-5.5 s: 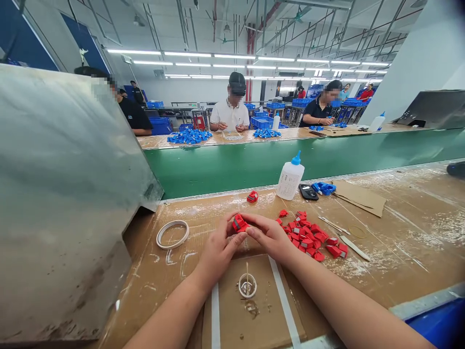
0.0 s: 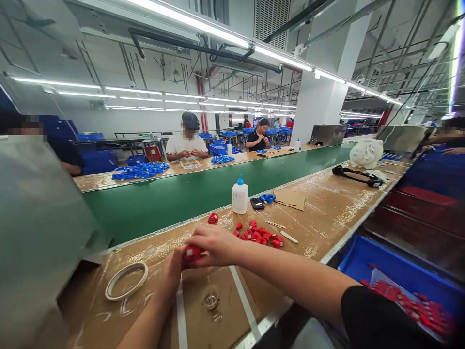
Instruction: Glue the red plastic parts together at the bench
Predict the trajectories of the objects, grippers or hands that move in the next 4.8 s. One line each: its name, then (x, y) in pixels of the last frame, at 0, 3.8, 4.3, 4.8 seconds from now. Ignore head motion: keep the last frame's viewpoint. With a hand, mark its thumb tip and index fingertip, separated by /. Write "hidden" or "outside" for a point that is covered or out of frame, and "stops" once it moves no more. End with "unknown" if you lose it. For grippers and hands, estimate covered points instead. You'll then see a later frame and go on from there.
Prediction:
red plastic toy body: (191, 255) (338, 215) stops
flat white blade tool: (289, 237) (289, 237) (292, 211) (292, 196)
right hand: (192, 264)/(187, 245) (287, 213)/(293, 218) (298, 213)/(299, 214) (277, 228)/(280, 228)

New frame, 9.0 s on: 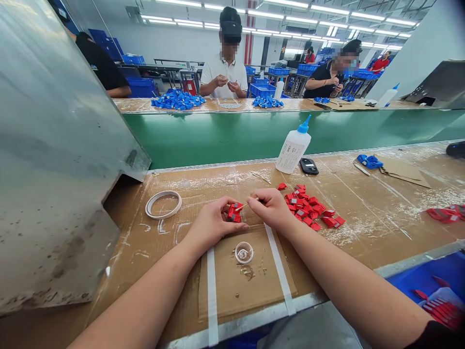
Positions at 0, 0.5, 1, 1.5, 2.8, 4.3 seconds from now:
red plastic toy body: (235, 212) (234, 211) (232, 210) (232, 214) (231, 208) (229, 204)
thin glue applicator stick: (246, 204) (244, 206) (246, 246) (245, 212) (246, 242) (246, 244)
left hand: (249, 227)/(241, 211) (247, 226)/(238, 211) (241, 223)/(234, 207) (245, 226)/(233, 210) (245, 219)/(232, 207) (245, 215)/(233, 200)
right hand: (248, 200)/(263, 209) (246, 204)/(263, 210) (251, 243)/(263, 240) (249, 206)/(266, 213) (249, 230)/(268, 229) (240, 208)/(243, 198)

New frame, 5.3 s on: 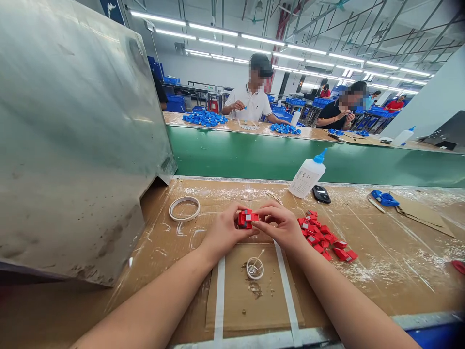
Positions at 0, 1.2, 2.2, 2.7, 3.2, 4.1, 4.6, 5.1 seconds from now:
red plastic toy body: (244, 219) (253, 213) (260, 219) (261, 218) (268, 225) (455, 254) hidden hidden
left hand: (260, 231)/(249, 216) (258, 223)/(254, 201) (259, 233)/(265, 217) (246, 212)/(257, 213) (254, 219)/(264, 227) (263, 226)/(256, 220) (48, 333)/(35, 348) (101, 339)/(115, 303)
right hand: (254, 224)/(253, 216) (255, 219)/(257, 207) (259, 230)/(247, 215) (264, 232)/(255, 204) (258, 239)/(255, 213) (414, 246)/(423, 251) unknown

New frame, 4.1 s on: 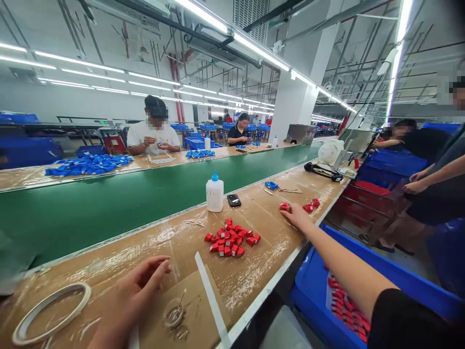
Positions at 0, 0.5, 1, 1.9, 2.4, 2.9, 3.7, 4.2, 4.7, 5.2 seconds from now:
red plastic toy body: hidden hidden outside (161, 272) (160, 273) (160, 273) (159, 268) (156, 266) (150, 282) (148, 293)
small red plastic piece: hidden hidden hidden hidden hidden hidden hidden (193, 238) (173, 270) (172, 284)
thin glue applicator stick: (179, 303) (179, 303) (180, 301) (182, 273) (179, 259) (179, 259) (176, 303) stops

